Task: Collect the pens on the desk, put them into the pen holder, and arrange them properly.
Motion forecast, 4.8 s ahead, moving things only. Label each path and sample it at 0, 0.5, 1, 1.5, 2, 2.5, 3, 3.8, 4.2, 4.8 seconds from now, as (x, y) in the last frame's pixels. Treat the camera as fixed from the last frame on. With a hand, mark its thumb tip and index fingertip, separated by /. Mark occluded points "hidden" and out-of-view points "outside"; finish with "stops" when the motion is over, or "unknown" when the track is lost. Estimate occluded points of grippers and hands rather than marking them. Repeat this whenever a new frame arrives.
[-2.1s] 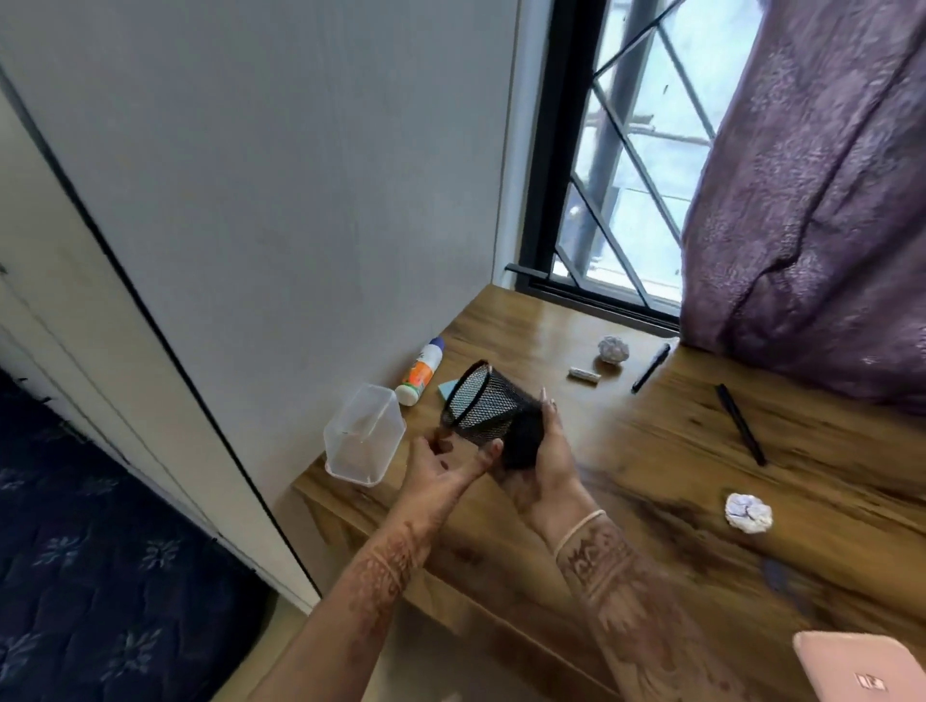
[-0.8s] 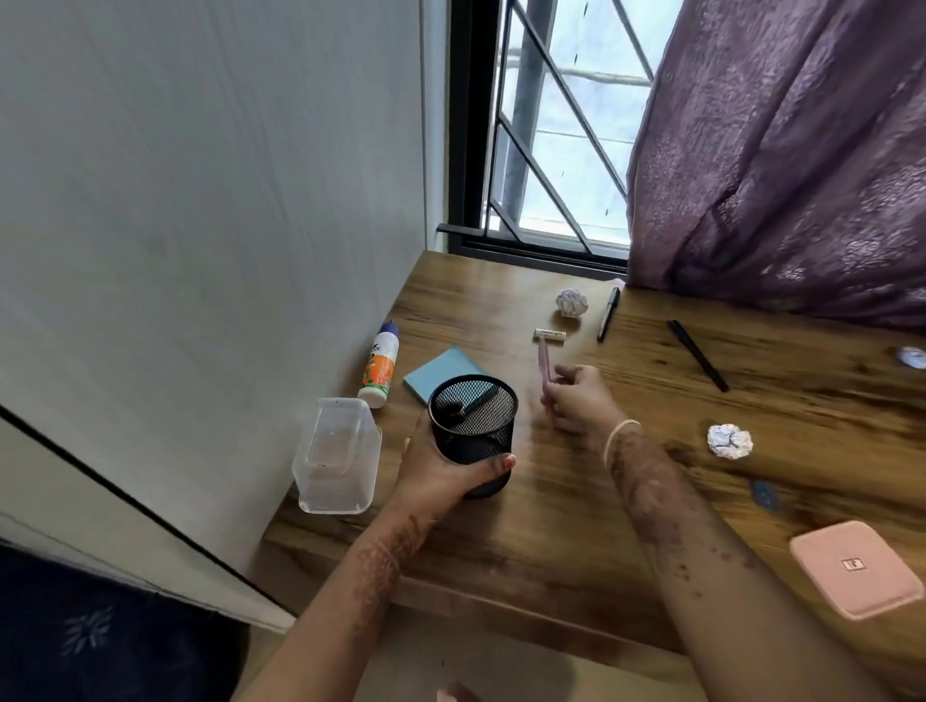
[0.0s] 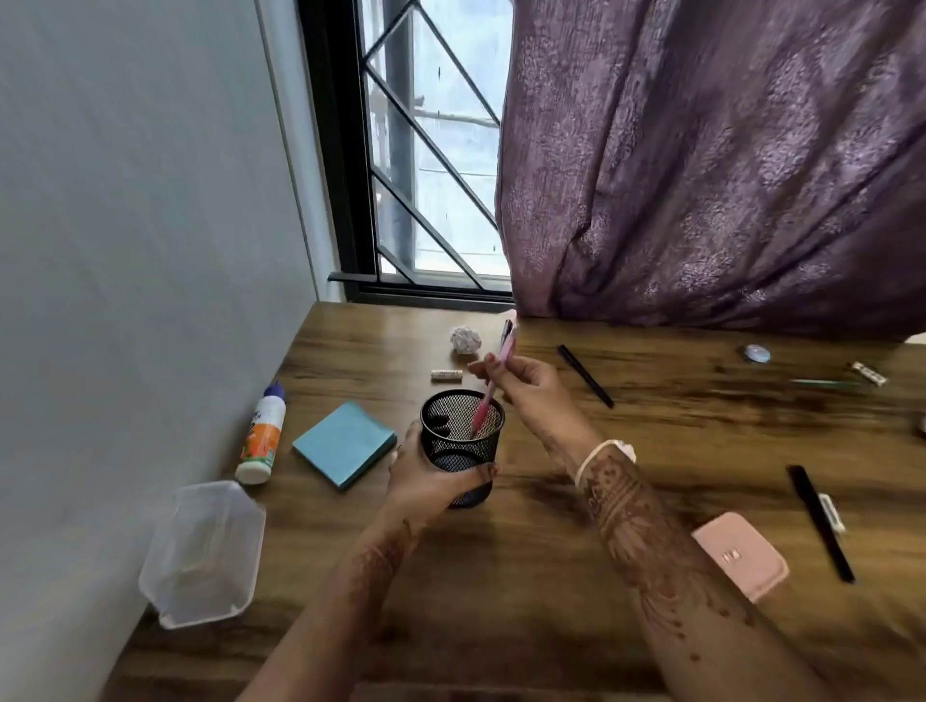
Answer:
black mesh pen holder: (462, 444) (465, 402) (470, 398) (480, 394) (536, 402) (541, 388) (541, 383) (563, 403) (637, 449) (667, 489)
pink pen: (493, 379) (474, 383) (474, 373) (485, 368) (543, 369) (541, 352) (540, 350) (568, 364) (647, 405) (671, 440)
black pen with silver trim: (505, 331) (505, 331) (529, 354) (535, 294) (558, 369) (549, 354) (547, 352) (577, 370) (658, 411) (681, 445)
black marker pen: (586, 376) (586, 376) (586, 376) (591, 378) (596, 380) (602, 382) (593, 377) (606, 360) (658, 417) (661, 441)
left hand: (508, 466)/(453, 419) (498, 424)/(460, 394) (512, 414)/(474, 389) (524, 417)/(476, 386) (578, 433)/(533, 386) (580, 416)/(538, 375) (580, 404)/(534, 372) (605, 432)/(555, 386) (672, 495)/(631, 431) (716, 531)/(656, 464)
right hand: (484, 358)/(471, 366) (515, 346)/(506, 350) (508, 361)/(505, 366) (570, 259)/(580, 240) (569, 347)/(565, 331) (615, 355)/(603, 337) (606, 386)/(607, 374) (599, 361)/(618, 322) (701, 411)/(685, 379) (842, 553)/(851, 530)

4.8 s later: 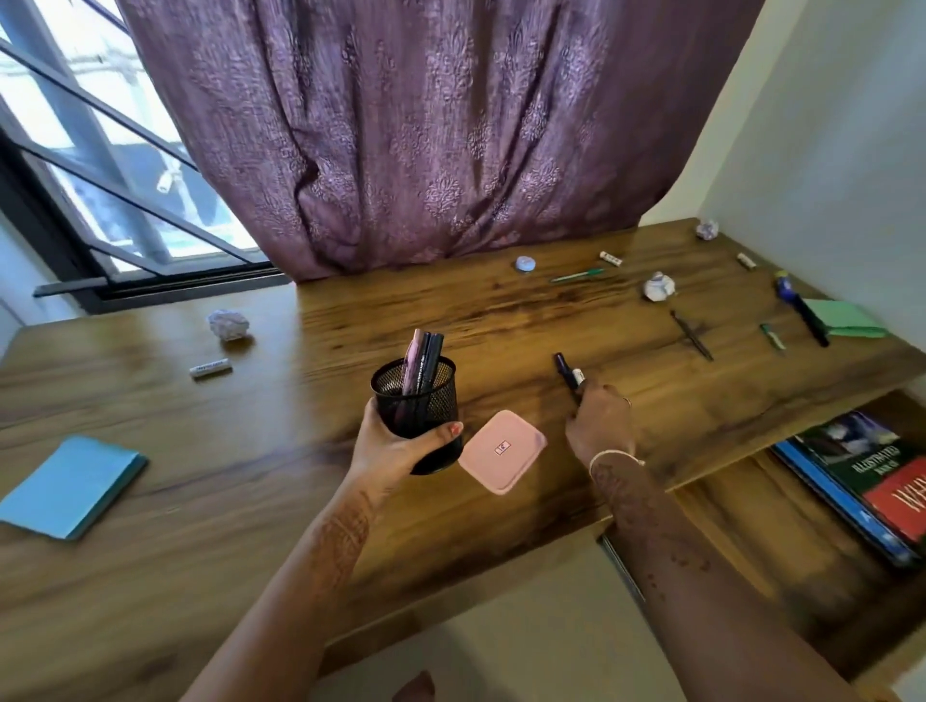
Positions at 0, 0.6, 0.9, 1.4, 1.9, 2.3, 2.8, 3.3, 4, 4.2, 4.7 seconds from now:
black mesh pen holder: (418, 411) (411, 407) (375, 413) (341, 422) (352, 397) (409, 350) (483, 298) (520, 287) (540, 292) (554, 295) (599, 317)
pink pen: (412, 365) (400, 363) (364, 367) (332, 375) (345, 353) (406, 306) (479, 263) (515, 258) (537, 262) (554, 264) (601, 279)
black pen with silver trim: (424, 366) (412, 362) (377, 367) (345, 377) (358, 356) (417, 309) (489, 266) (523, 259) (545, 263) (563, 266) (610, 283)
black marker pen: (433, 366) (420, 363) (388, 367) (360, 377) (375, 358) (432, 314) (493, 273) (522, 269) (545, 273) (563, 274) (612, 291)
black marker pen: (573, 384) (494, 291) (421, 327) (370, 380) (383, 360) (451, 302) (508, 269) (536, 264) (562, 269) (577, 275) (625, 294)
small translucent blue sharpener: (433, 427) (433, 427) (433, 427) (433, 427) (426, 334) (432, 314) hidden hidden hidden hidden hidden
teal green pen: (577, 275) (577, 275) (577, 275) (577, 275) (577, 275) (577, 275) (577, 275) (580, 273) (620, 227) (615, 236) (635, 292)
left hand: (456, 434)/(412, 391) (453, 432)/(399, 388) (421, 436)/(366, 395) (387, 442)/(338, 403) (388, 421)/(345, 378) (445, 370)/(400, 332) (514, 316)/(472, 286) (548, 303)/(513, 274) (565, 309)/(531, 280) (582, 314)/(544, 286) (627, 341)/(590, 303)
right hand: (580, 411)/(586, 391) (480, 323)/(479, 297) (400, 347)/(403, 338) (412, 378)/(415, 379) (420, 337)/(435, 326) (431, 309)/(441, 315) (517, 259)/(517, 262) (579, 293)/(567, 266) (635, 214)/(651, 202) (632, 217)/(659, 194) (657, 275)/(649, 267)

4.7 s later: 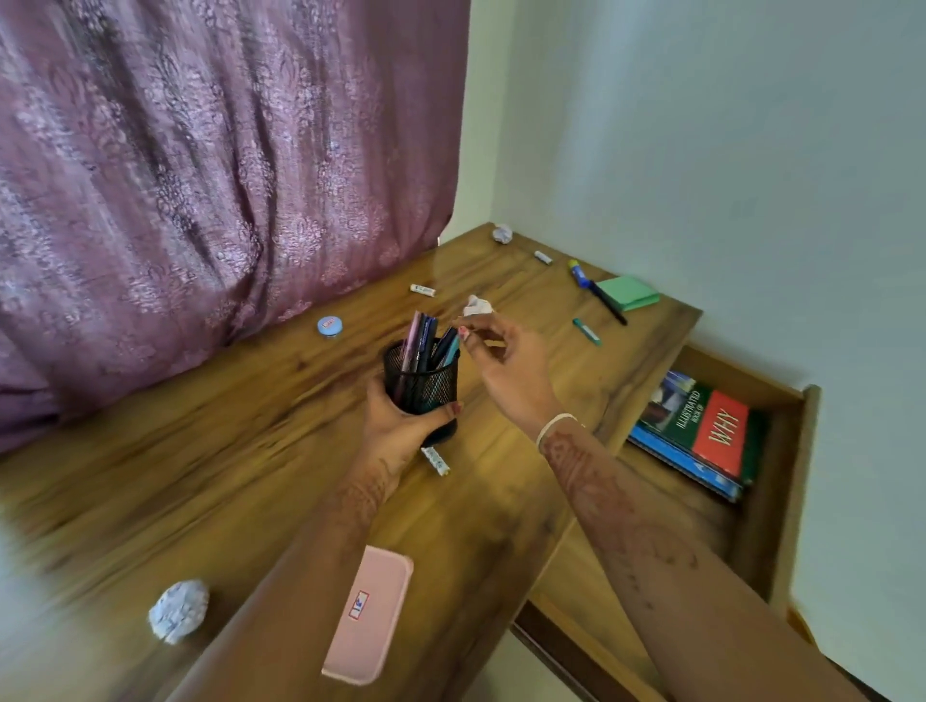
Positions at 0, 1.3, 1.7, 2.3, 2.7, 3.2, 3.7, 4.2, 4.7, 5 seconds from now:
black mesh pen holder: (422, 388) (544, 419) (601, 430) (647, 420) (620, 377) (593, 345) (597, 326) (613, 323) (612, 330) (609, 331)
pink pen: (409, 344) (508, 384) (559, 396) (605, 384) (583, 352) (561, 326) (565, 307) (581, 303) (581, 311) (577, 313)
black pen with silver trim: (421, 346) (529, 379) (584, 392) (630, 379) (601, 346) (576, 319) (582, 302) (599, 298) (597, 305) (593, 307)
black marker pen: (428, 347) (526, 378) (582, 390) (628, 378) (597, 346) (571, 322) (578, 303) (594, 300) (591, 307) (588, 309)
black marker pen: (441, 350) (550, 369) (605, 378) (651, 367) (618, 332) (590, 308) (597, 292) (615, 287) (612, 294) (609, 295)
teal green pen: (450, 353) (548, 379) (605, 388) (649, 376) (616, 342) (589, 318) (599, 304) (617, 297) (615, 304) (612, 305)
slim grey pen: hidden (554, 344) (582, 329) (613, 380) (586, 348) (562, 328) hidden hidden hidden hidden
short teal pencil lead case: (586, 330) (586, 330) (586, 330) (586, 330) (586, 330) (571, 323) (607, 270) (598, 310) hidden hidden
left hand: (460, 409)/(408, 371) (585, 424)/(507, 409) (653, 425)/(558, 423) (686, 419)/(604, 410) (659, 375)/(576, 370) (618, 346)/(560, 341) (626, 329)/(566, 322) (641, 330)/(583, 318) stops
right hand: (465, 331)/(455, 323) (551, 361)/(561, 359) (603, 335)/(596, 332) (665, 329)/(671, 330) (618, 326)/(611, 322) (581, 318)/(572, 317) (612, 258)/(606, 249) (629, 278)/(618, 284) (626, 305)/(616, 307) (622, 315)/(617, 307)

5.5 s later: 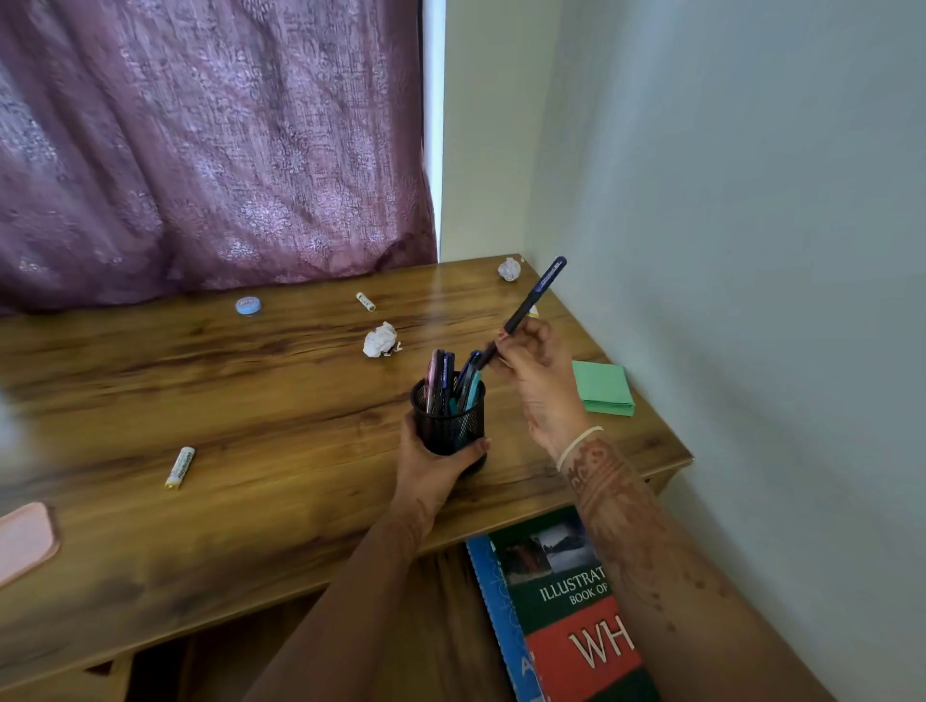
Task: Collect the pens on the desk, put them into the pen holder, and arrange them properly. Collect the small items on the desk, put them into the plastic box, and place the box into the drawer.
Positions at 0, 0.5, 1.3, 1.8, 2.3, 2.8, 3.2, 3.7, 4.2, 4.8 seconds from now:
black mesh pen holder: (450, 420) (450, 425) (476, 417) (615, 426) (639, 406) (652, 401) (651, 402) (651, 402) hidden hidden
pink pen: (433, 382) (434, 383) (454, 374) (595, 382) (621, 366) (633, 365) (630, 369) (630, 369) hidden hidden
black pen with silver trim: (441, 382) (450, 379) (463, 374) (608, 383) (634, 367) (645, 365) (643, 367) hidden hidden hidden
black marker pen: (449, 384) (457, 381) (470, 376) hidden hidden hidden hidden hidden hidden hidden
black marker pen: (466, 376) (467, 364) (485, 365) (622, 375) (649, 357) (659, 352) (655, 353) (655, 353) hidden hidden
teal green pen: (472, 394) (475, 394) (481, 394) (623, 394) (651, 377) (660, 375) (657, 377) (657, 377) hidden hidden
dark blue marker pen: (522, 311) (472, 371) (496, 374) (639, 384) (666, 372) (673, 367) (672, 365) (672, 365) hidden hidden
left hand: (491, 444)/(437, 398) (491, 447)/(439, 400) (518, 440)/(462, 389) (638, 455)/(606, 403) (643, 436)/(609, 375) (645, 448)/(618, 404) (611, 438)/(601, 407) (429, 432)/(422, 408) outside outside
right hand: (494, 336)/(506, 329) (444, 369)/(453, 365) (514, 369)/(526, 338) (659, 414)/(635, 403) (684, 403)/(668, 417) (685, 430)/(677, 422) (663, 440)/(666, 439) (460, 425)/(462, 414) (93, 545)/(88, 518) outside

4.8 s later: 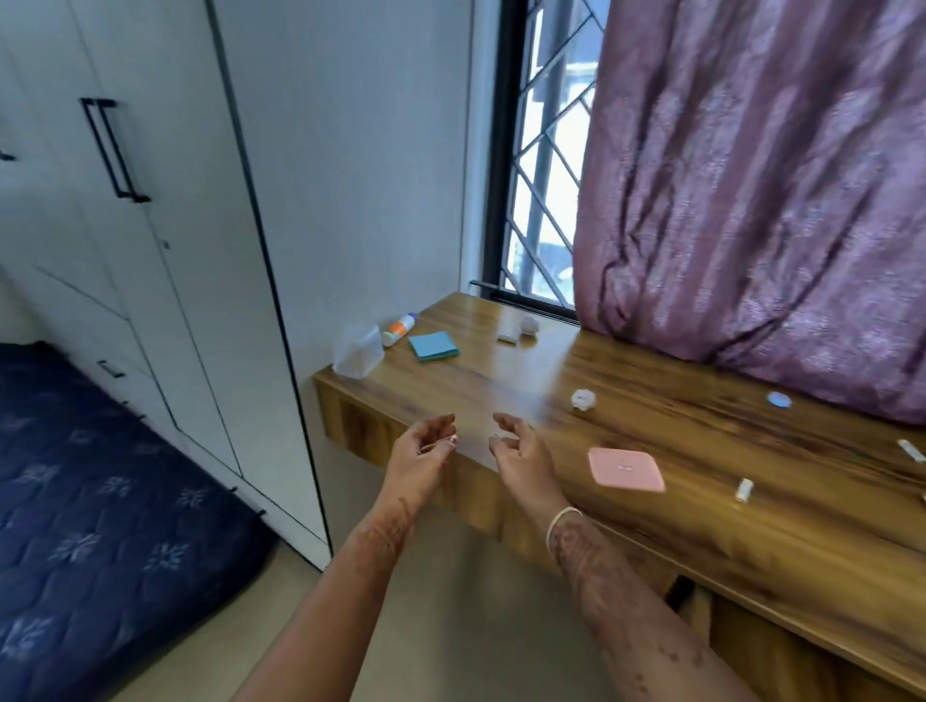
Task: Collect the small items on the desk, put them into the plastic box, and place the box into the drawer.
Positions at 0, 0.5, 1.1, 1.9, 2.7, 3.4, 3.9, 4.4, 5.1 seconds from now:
clear plastic box: (357, 352) (357, 352) (358, 346) (419, 331) (475, 332) (478, 332) (523, 347) (583, 385) (668, 424)
small white battery: (506, 339) (506, 339) (506, 339) (506, 339) (506, 339) (524, 309) hidden hidden (674, 427)
left hand: (453, 440)/(455, 418) (383, 368)/(372, 355) (371, 357)/(338, 342) (398, 349)/(377, 316) (472, 337)/(462, 316) (477, 336)/(465, 312) (515, 355)/(516, 326) (561, 394)/(573, 365) (651, 436)/(654, 398)
right hand: (492, 437)/(491, 415) (421, 367)/(418, 354) (363, 339)/(375, 318) (419, 308)/(422, 318) (510, 342)/(505, 341) (517, 308)/(516, 304) (533, 334)/(534, 331) (594, 376)/(595, 373) (737, 484)/(748, 474)

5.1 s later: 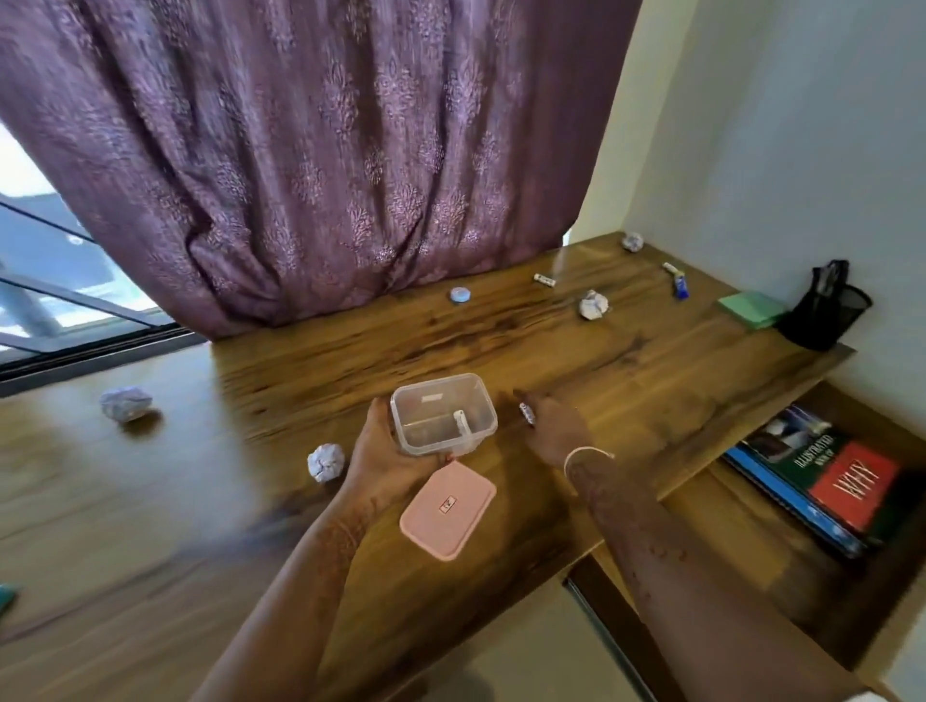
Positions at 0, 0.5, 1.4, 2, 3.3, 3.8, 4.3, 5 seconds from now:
clear plastic box: (443, 415) (482, 395) (521, 333) (503, 295) (685, 365) (706, 374) (682, 343) (691, 303)
small white battery: (462, 423) (496, 405) (522, 343) (503, 305) (686, 377) (698, 386) (678, 354) (688, 312)
small white battery: (527, 414) (504, 362) (531, 342) (517, 303) hidden (708, 385) (685, 351) (692, 311)
small white battery: (544, 279) (544, 279) (544, 279) (547, 272) (686, 360) (721, 382) (695, 347) (702, 305)
left hand: (457, 458)/(414, 403) (505, 432)/(453, 388) (541, 362)/(501, 325) (510, 322)/(490, 293) (725, 396)/(658, 349) (732, 409)/(671, 368) (708, 367)/(657, 341) (708, 326)/(669, 299)
right hand: (527, 418)/(519, 398) (501, 367)/(502, 350) (560, 304)/(552, 297) (539, 290)/(532, 271) (685, 364)/(674, 357) (757, 335)/(755, 328) (725, 290)/(714, 290) (678, 257)/(680, 260)

